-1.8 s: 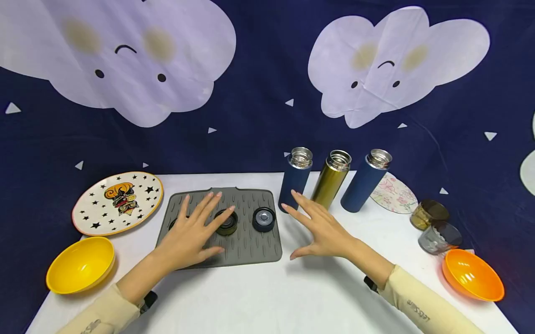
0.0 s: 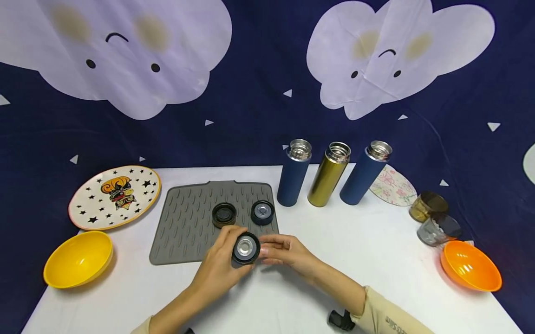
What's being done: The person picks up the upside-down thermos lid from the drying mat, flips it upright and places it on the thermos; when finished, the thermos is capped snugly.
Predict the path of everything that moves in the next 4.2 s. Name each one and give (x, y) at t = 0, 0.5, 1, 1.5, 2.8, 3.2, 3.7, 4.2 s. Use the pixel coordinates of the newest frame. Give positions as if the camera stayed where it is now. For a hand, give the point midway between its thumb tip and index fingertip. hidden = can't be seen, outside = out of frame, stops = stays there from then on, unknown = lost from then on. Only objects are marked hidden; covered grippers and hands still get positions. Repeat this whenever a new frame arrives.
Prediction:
blue lid with silver top: (246, 249) (254, 254) (258, 249) (257, 254) (262, 211) (271, 176) (287, 162) (310, 175)
blue thermos bottle: (293, 173) (293, 173) (293, 173) (293, 173) (293, 173) (296, 178) (301, 207) (301, 209)
left hand: (251, 248) (259, 254) (255, 240) (264, 253) (273, 212) (281, 176) (296, 163) (318, 177)
right hand: (260, 246) (259, 254) (266, 253) (268, 263) (295, 166) (295, 172) (300, 198) (301, 200)

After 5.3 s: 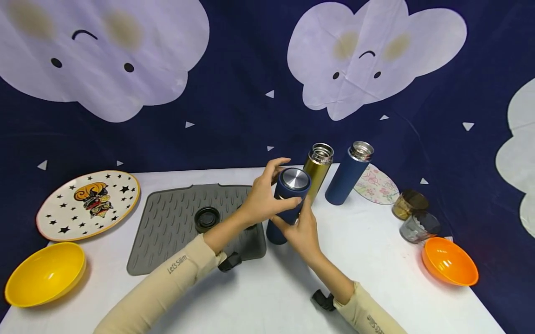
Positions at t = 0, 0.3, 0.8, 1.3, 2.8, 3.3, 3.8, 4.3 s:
blue lid with silver top: (293, 184) (294, 183) (293, 184) (293, 184) (292, 185) (291, 188) (288, 192) (286, 192)
left hand: (296, 178) (296, 178) (293, 175) (299, 179) (296, 181) (302, 188) (297, 204) (295, 200)

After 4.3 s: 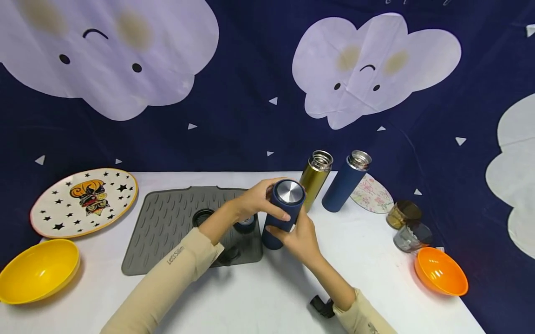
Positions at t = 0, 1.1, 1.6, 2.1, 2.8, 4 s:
blue lid with silver top: (288, 195) (285, 155) stops
gold thermos lid: (203, 219) (207, 221) (215, 221) (234, 245) (242, 249) (241, 258)
blue thermos bottle: (279, 223) (276, 185) (279, 175) stops
left hand: (295, 204) (208, 220) (218, 222) (238, 245) (240, 243) (254, 261)
right hand: (277, 214) (279, 181) (260, 228) (242, 252) (250, 255) (255, 261)

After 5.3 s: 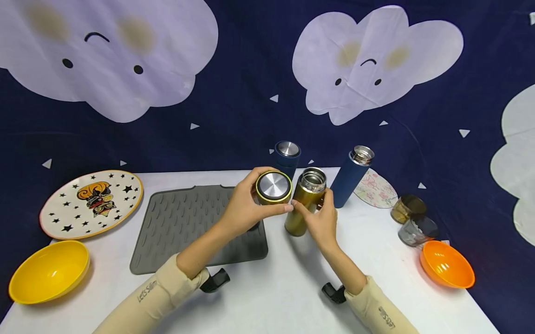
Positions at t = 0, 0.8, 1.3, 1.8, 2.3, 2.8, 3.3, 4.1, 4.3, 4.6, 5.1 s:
gold thermos lid: (273, 188) (308, 183) (309, 187) stops
gold thermos bottle: (304, 203) (296, 217) stops
left hand: (285, 191) (316, 184) (315, 185) (312, 184) (309, 183) (309, 184) (312, 191) (312, 186) stops
right hand: (306, 195) (299, 211) stops

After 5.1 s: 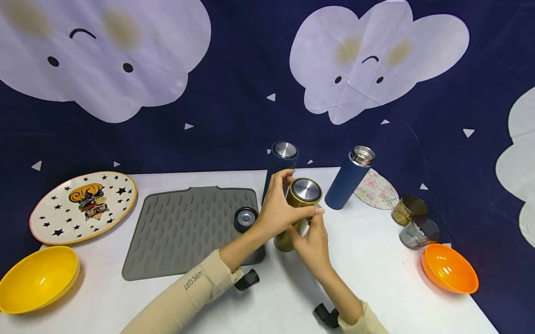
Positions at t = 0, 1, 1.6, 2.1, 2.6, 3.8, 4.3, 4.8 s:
gold thermos lid: (304, 194) (303, 197) (325, 157) stops
blue lid with black top: (246, 219) (246, 219) (245, 221) (246, 219) (248, 221) (260, 246) (257, 253) (258, 248)
gold thermos bottle: (292, 225) (287, 233) (314, 187) stops
left hand: (307, 188) (315, 199) (245, 213) (246, 216) (251, 221) (259, 241) (268, 254) (270, 250)
right hand: (296, 215) (294, 217) (316, 174) (317, 175) (295, 217) (268, 251) (267, 265) (280, 246)

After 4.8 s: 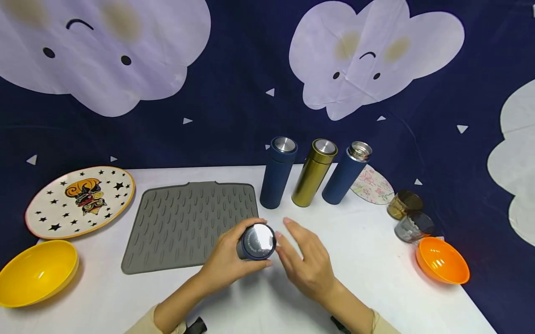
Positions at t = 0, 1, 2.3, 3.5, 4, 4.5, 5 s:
blue lid with black top: (258, 241) (279, 202) (310, 194) (310, 194) (310, 195) (308, 195) (307, 203)
blue thermos bottle: (345, 174) (348, 177) (299, 225) (297, 225) (297, 225) (297, 227) (294, 230)
left hand: (270, 243) (291, 204) (318, 189) (317, 188) (314, 186) (316, 193) (314, 196)
right hand: (280, 239) (348, 172) (296, 211) (295, 211) stops

